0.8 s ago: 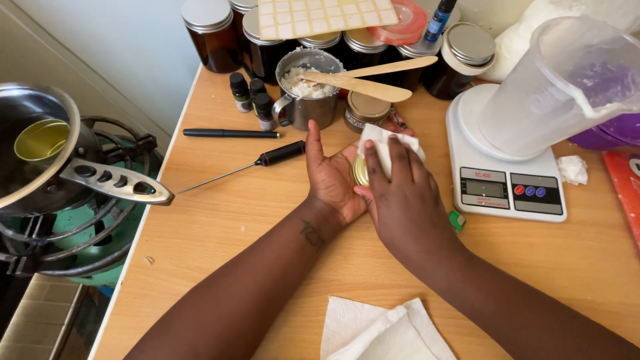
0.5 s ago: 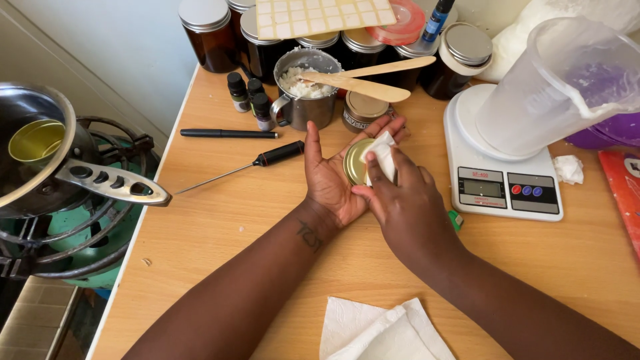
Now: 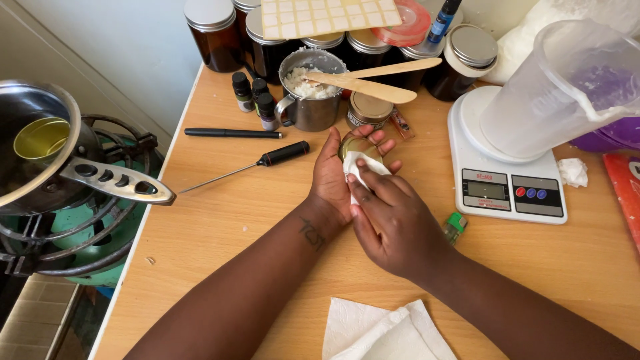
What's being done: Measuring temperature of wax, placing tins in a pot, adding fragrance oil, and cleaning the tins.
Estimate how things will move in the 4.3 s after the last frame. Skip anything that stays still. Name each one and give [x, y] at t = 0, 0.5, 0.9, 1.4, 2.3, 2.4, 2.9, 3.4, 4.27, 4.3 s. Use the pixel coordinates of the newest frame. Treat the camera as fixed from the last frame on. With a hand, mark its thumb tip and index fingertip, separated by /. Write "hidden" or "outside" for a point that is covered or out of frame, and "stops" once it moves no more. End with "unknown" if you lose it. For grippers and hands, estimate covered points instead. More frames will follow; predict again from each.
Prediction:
small round gold tin lid: [362, 153] [363, 155] [364, 161] [367, 169] [377, 167] [376, 168] [375, 169] [379, 174] [377, 183] [376, 182]
crumpled white wiping tissue: [363, 169] [362, 153] [368, 144] [388, 166] [404, 159] [397, 168] [419, 144] [407, 152] stops
left hand: [334, 128]/[371, 129] [314, 125]/[377, 129] [347, 127]/[395, 122] [332, 122]/[383, 123] [336, 118]/[399, 131] [334, 121]/[405, 130] [383, 134]/[391, 124] [400, 146]/[402, 140] [350, 125]/[409, 139] [349, 127]/[407, 139]
right hand: [348, 206]/[339, 179] [355, 192]/[346, 162] [365, 177]/[363, 145] [361, 204]/[380, 161] [406, 142]/[410, 129] [401, 148]/[410, 142] [429, 128]/[448, 138] [430, 128]/[442, 128] [377, 186]/[365, 169] [372, 189]/[357, 169]

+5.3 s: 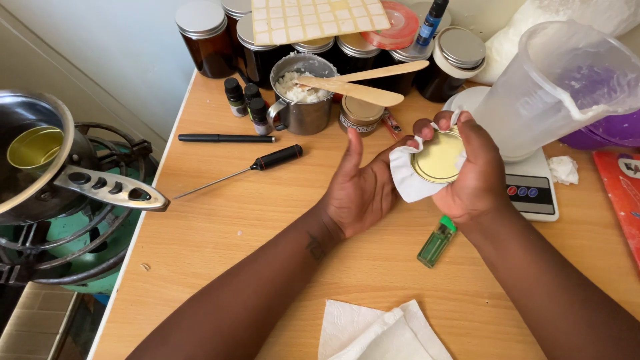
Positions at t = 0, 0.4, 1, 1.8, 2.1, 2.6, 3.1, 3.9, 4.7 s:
small round gold tin lid: [438, 157] [432, 168] [435, 168] [415, 177] [410, 182] [389, 170] [419, 150] [421, 150] [434, 144]
crumpled white wiping tissue: [413, 174] [412, 181] [419, 170] [410, 168] [419, 158] [410, 170] [418, 165] [421, 171] [421, 163]
left hand: [347, 127]/[422, 132] [446, 243]/[393, 136] [443, 220]/[392, 122] [441, 223]/[395, 124] [442, 217]/[396, 124] [427, 188]/[354, 122] [441, 196]/[431, 181] [430, 190]/[427, 166] [400, 162]/[365, 122]
right hand: [462, 115]/[440, 127] [451, 122]/[448, 145] [435, 136]/[410, 139] [416, 133]/[407, 151] [416, 133]/[406, 154] [439, 131]/[379, 132] [443, 124]/[428, 111] [441, 123]/[429, 111] [460, 118]/[446, 109]

